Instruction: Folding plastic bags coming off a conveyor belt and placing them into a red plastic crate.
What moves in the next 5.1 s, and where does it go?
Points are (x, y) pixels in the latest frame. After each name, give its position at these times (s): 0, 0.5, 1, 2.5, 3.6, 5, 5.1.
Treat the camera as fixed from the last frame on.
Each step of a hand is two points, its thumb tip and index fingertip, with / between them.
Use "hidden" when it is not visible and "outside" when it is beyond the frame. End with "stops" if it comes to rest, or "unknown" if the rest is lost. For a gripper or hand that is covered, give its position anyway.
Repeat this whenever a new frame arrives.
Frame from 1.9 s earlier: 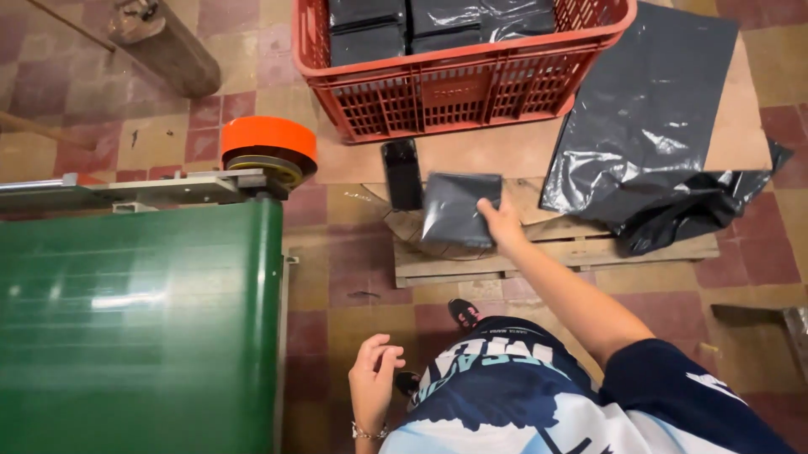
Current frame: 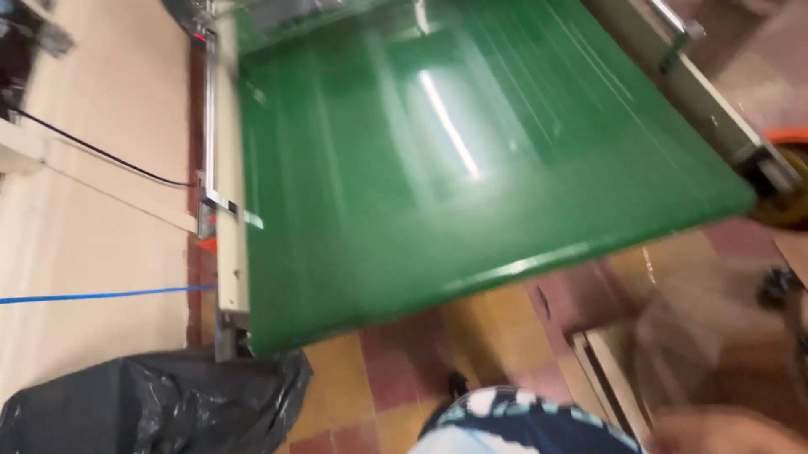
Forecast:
black plastic bag: outside outside outside outside (528, 130) (520, 155) (520, 152)

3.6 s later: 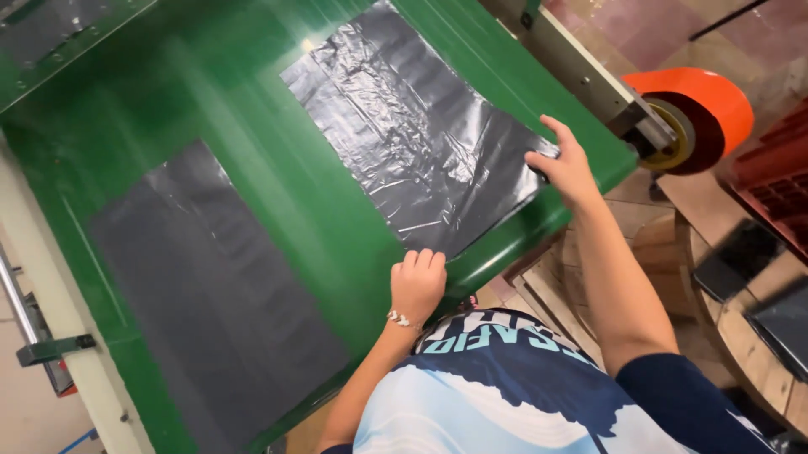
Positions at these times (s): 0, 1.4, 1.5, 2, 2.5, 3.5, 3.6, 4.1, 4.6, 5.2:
black plastic bag: (410, 136) (392, 87) (391, 88) (409, 135) (425, 146) (447, 186) (448, 180) (455, 175) (447, 186) (447, 186)
black plastic bag: (215, 296) (215, 296) (215, 296) (215, 296) (215, 296) (215, 296) (215, 296) (215, 296) (215, 296) (231, 292)
left hand: (442, 264)/(438, 266) (384, 140)/(380, 136) (383, 142)/(395, 140) (329, 185)/(352, 176) (425, 178)/(407, 153) (419, 190)/(427, 214) (401, 173)/(416, 195) (424, 172)/(406, 177) (354, 367)/(333, 360) (268, 436)/(232, 425)
right hand: (528, 158)/(543, 122) (425, 91)/(427, 84) (427, 85)/(420, 79) (487, 167)/(476, 165) (401, 194)/(394, 153) (459, 238)/(446, 232) (472, 216)/(462, 214) (503, 199)/(497, 198) (391, 357)/(358, 357) (334, 383)/(310, 368)

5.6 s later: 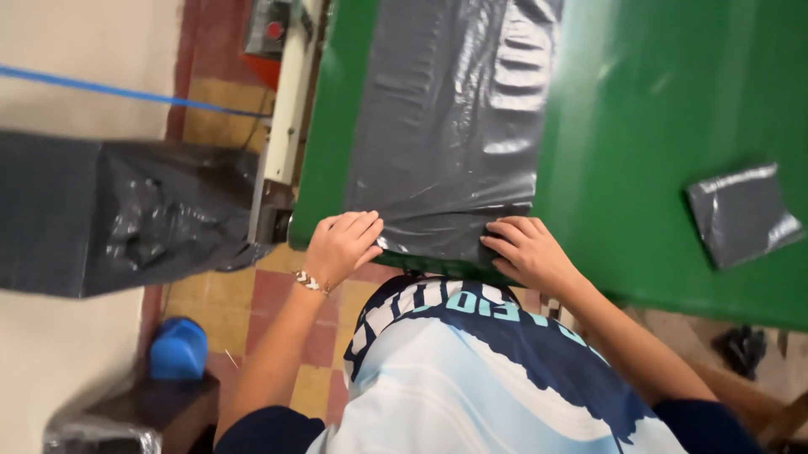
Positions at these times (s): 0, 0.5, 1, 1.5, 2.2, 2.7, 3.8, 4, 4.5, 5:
black plastic bag: (452, 113) (452, 113) (452, 117) (453, 117) (453, 99) (449, 97) (453, 103) (456, 102) (453, 108) (464, 62)
left hand: (386, 248)/(382, 223) (381, 242)/(379, 218) (391, 213)/(372, 196) (432, 172)/(412, 126) (427, 122)/(419, 117) outside (378, 225)/(379, 224) (411, 237)/(415, 233) (437, 236)/(442, 232) (393, 126)/(405, 102)
right hand: (493, 259)/(486, 241) (494, 212)/(491, 211) (522, 216)/(526, 205) (513, 190)/(520, 195) (513, 191)/(494, 189) outside (484, 248)/(489, 242) (482, 235)/(488, 232) (478, 245)/(482, 238) (538, 94)/(543, 101)

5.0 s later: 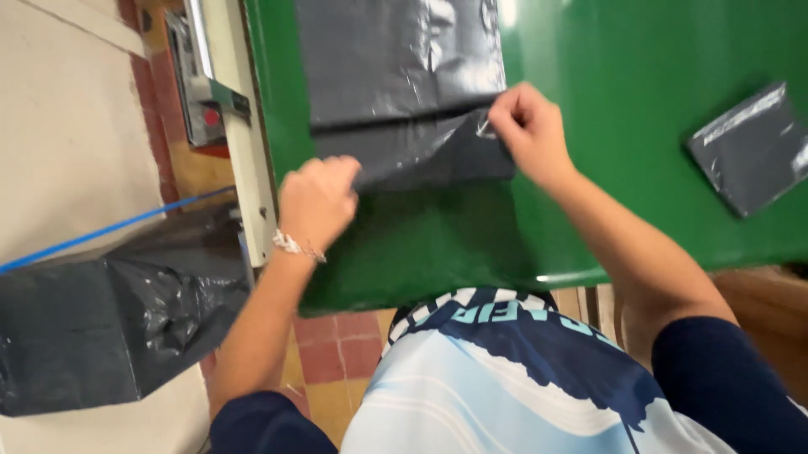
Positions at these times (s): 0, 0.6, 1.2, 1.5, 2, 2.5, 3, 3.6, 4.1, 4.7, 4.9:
black plastic bag: (752, 149) (752, 149) (752, 149) (752, 149) (752, 149) (752, 149) (752, 149) (752, 149) (745, 154) outside outside
black plastic bag: (407, 88) (408, 46) (407, 44) (398, 74) (406, 89) (407, 81) (433, 127) (614, 166) (711, 146) outside (805, 356)
left hand: (353, 192)/(357, 164) (318, 1)/(303, 9) (398, 14)/(401, 18) (276, 14)/(333, 29) (399, 87)/(381, 37) (359, 140)/(350, 142) (382, 102)/(393, 127) (632, 162)/(614, 154) (743, 130)/(723, 108) outside outside
right hand: (489, 113)/(496, 119) outside outside (474, 67)/(469, 52) (392, 98)/(394, 47) (404, 135)/(387, 88) (460, 162)/(449, 147) (661, 179)/(688, 159) (781, 156)/(800, 154) outside outside

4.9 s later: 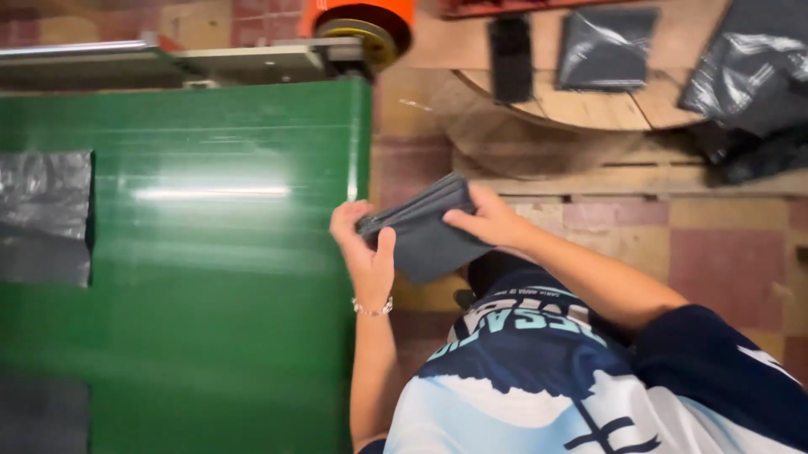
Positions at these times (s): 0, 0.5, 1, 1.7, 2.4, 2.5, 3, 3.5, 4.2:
black plastic bag: (422, 227) (589, 134) hidden hidden hidden hidden hidden hidden hidden
black plastic bag: (424, 231) (580, 138) (597, 57) (597, 57) (597, 57) hidden hidden hidden hidden
black plastic bag: (44, 217) (44, 217) (44, 217) (185, 273) (66, 365) (36, 383) (151, 260) (165, 255) (162, 265)
left hand: (394, 229)/(354, 208) (548, 150)/(535, 144) (555, 131)/(546, 128) (362, 292)/(327, 289) (308, 315)/(301, 323) (297, 339)/(295, 343) (138, 307)/(142, 311) (147, 299)/(141, 308) (175, 341)/(193, 304)
right hand: (442, 213)/(441, 203) (616, 116)/(616, 107) (643, 19)/(668, 1) (321, 178)/(318, 140) (281, 183)/(268, 176) (298, 184)/(292, 186) (166, 200)/(169, 185) (177, 203)/(158, 172) (227, 196)/(214, 200)

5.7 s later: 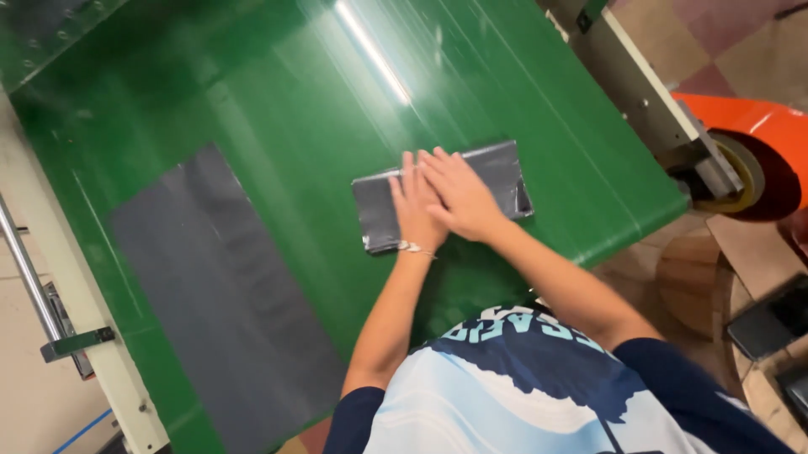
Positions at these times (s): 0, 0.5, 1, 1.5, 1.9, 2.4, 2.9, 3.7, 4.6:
black plastic bag: (442, 197) (443, 202) (474, 215) (475, 216) (468, 219) stops
black plastic bag: (225, 300) (225, 300) (225, 300) (225, 300) (225, 300) (229, 300) (231, 305) (233, 300) (279, 271)
left hand: (441, 194)/(427, 160) (413, 254)/(401, 237) (430, 206)/(445, 232) (437, 228)/(415, 212) (368, 373)/(331, 364) (336, 393)/(317, 390) (325, 405)/(308, 382) (243, 446)/(241, 427) (168, 283)/(148, 281)
right hand: (426, 210)/(426, 165) (455, 216)/(452, 175) (491, 254)/(486, 255) (524, 243)/(527, 229) (375, 360)/(361, 347) (343, 368)/(331, 351) (334, 374)/(312, 336) (310, 386)/(312, 384) (261, 217)/(255, 189)

